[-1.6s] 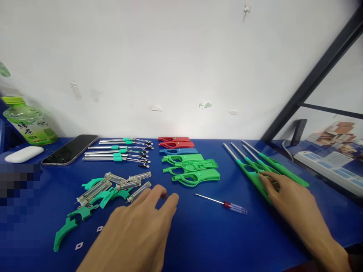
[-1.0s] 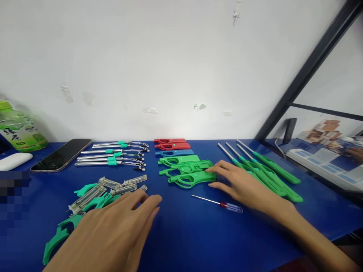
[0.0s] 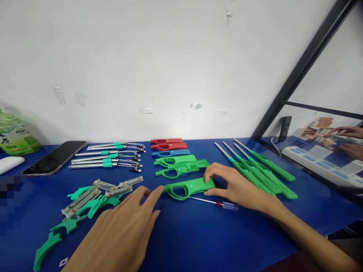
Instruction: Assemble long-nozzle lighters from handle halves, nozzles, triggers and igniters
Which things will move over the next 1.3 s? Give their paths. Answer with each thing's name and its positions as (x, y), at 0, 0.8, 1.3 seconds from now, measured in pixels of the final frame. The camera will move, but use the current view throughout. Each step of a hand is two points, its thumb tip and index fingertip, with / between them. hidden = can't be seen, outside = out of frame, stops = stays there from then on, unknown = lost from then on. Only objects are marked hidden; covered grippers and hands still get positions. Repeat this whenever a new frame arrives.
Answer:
green handle half, outer cover: (193, 187) (206, 173) (196, 187)
green handle half, hollow base: (192, 191) (175, 202) (181, 225)
left hand: (151, 209)/(160, 189) (133, 211)/(145, 204) (133, 229)/(148, 222)
right hand: (205, 195)/(207, 186) (218, 177)/(219, 172) (212, 189)/(212, 185)

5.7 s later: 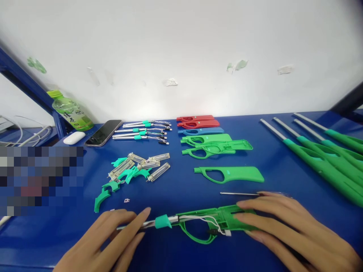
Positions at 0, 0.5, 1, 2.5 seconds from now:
right hand: (263, 233)/(239, 219) (265, 237)/(240, 223) (267, 239)/(240, 225) (248, 239)/(234, 216)

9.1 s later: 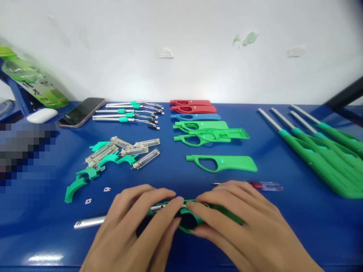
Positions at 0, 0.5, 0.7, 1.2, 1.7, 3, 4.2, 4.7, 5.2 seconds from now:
green handle half, hollow base: (203, 212) (201, 211) (201, 212) (200, 212) (200, 213) (215, 209) stops
metal nozzle with teal collar and wires: (149, 211) (148, 215) (149, 215) (149, 218) (153, 220) (147, 218) (145, 210) (145, 212) (146, 214)
teal plastic trigger: (191, 214) (191, 211) (190, 210) (191, 207) (191, 208) (202, 217) hidden hidden (206, 221)
left hand: (162, 212)/(181, 203) (161, 209)/(178, 206) (165, 209)/(179, 205) (171, 211)/(180, 203) (162, 221)/(180, 206) (179, 214)/(194, 211) unknown
right hand: (197, 221)/(189, 211) (201, 212)/(195, 210) (201, 207)/(196, 210) (202, 207)/(199, 211) (202, 208)/(197, 211) (234, 217)/(219, 221) (226, 217)/(219, 227) (225, 228)/(223, 233) (230, 216)/(223, 224)

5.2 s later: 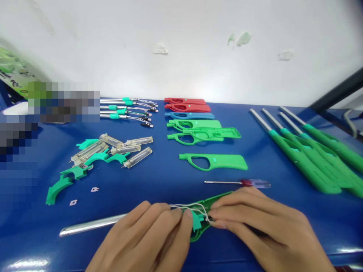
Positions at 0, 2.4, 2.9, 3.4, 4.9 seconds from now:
green handle half, hollow base: (208, 209) hidden hidden (205, 216) (206, 217)
teal plastic trigger: (197, 220) hidden hidden (192, 225) (192, 225)

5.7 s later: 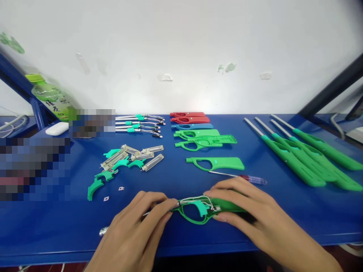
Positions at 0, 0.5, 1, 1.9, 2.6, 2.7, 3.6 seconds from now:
metal nozzle with teal collar and wires: (157, 209) (158, 210) (159, 211) (164, 216) (164, 213) (164, 212) (164, 209)
left hand: (163, 213)/(176, 200) (162, 214)/(177, 205) (153, 217)/(176, 208) (148, 223)/(178, 214) (155, 224)/(179, 210) (154, 223)/(181, 211) (146, 218)/(181, 210)
right hand: (216, 214)/(205, 198) (218, 214)/(206, 197) (188, 212)/(181, 210) (191, 208)/(176, 207) (226, 220)/(218, 191) (228, 218)/(219, 193) (230, 218)/(219, 212)

